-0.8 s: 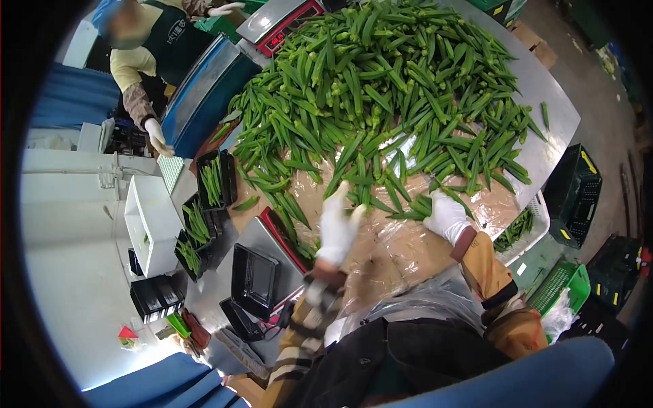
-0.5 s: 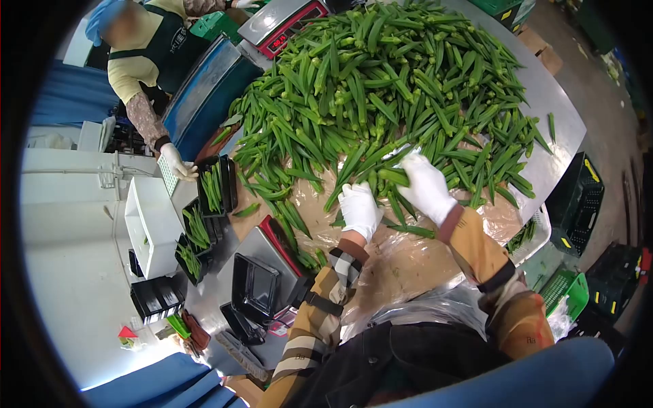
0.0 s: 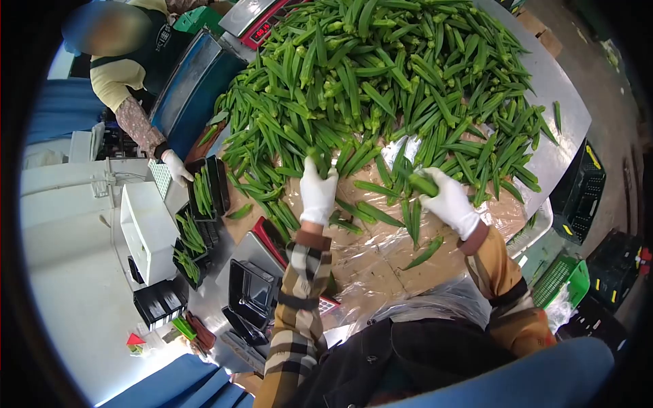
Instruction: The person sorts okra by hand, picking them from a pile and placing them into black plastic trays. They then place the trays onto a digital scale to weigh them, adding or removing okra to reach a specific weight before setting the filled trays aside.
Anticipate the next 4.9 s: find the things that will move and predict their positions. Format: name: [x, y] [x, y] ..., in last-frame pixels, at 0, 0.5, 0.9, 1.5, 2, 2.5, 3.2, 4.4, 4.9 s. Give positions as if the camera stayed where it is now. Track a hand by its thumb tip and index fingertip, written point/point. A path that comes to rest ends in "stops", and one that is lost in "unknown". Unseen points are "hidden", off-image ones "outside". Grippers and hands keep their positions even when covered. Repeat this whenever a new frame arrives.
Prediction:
bunch of green okra: [422, 185] [403, 213] [367, 215] [405, 235] [347, 265] [234, 300] [243, 297] stops
handful of green okra: [319, 160] [306, 166] [343, 218] [342, 223] hidden hidden hidden hidden hidden
single okra pod: hidden hidden hidden hidden hidden hidden [246, 321] [264, 317] [333, 329]
left hand: [336, 171]/[322, 156] [327, 176]/[316, 163] [343, 225]/[332, 209] [343, 236]/[335, 222] [336, 290]/[339, 269] [218, 314]/[219, 293] [226, 338]/[225, 331] [266, 334]/[260, 328] [314, 323]/[311, 308]
right hand: [422, 198]/[422, 176] [407, 227]/[417, 209] [384, 221]/[382, 205] [398, 251]/[398, 239] [353, 285]/[344, 270] [234, 327]/[232, 308] [421, 270]/[417, 271] [337, 325]/[335, 308] [323, 335]/[321, 322]

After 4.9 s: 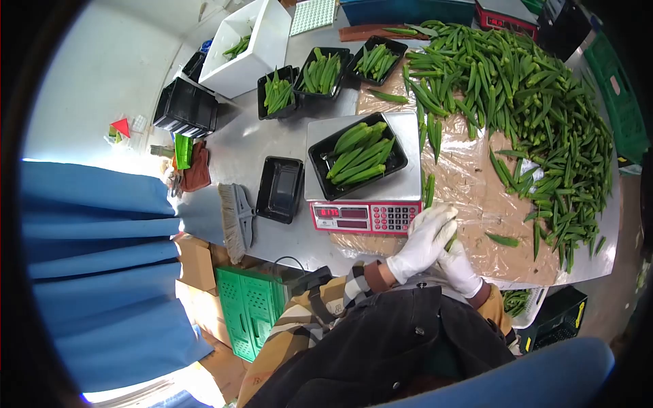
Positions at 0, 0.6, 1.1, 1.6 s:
black plastic tray: [357, 156] [369, 131] [380, 51] [396, 52]
bunch of green okra: [359, 154] [373, 128] [381, 48] [396, 49]
single okra pod: [450, 241] [469, 230] [484, 231] [497, 242]
left hand: [445, 221]/[447, 208] [334, 149]/[337, 145] [358, 78]/[357, 78] [293, 199]/[292, 203]
right hand: [434, 241]/[429, 230] [455, 226]/[448, 225] [470, 227]/[466, 224] [502, 248]/[506, 226]

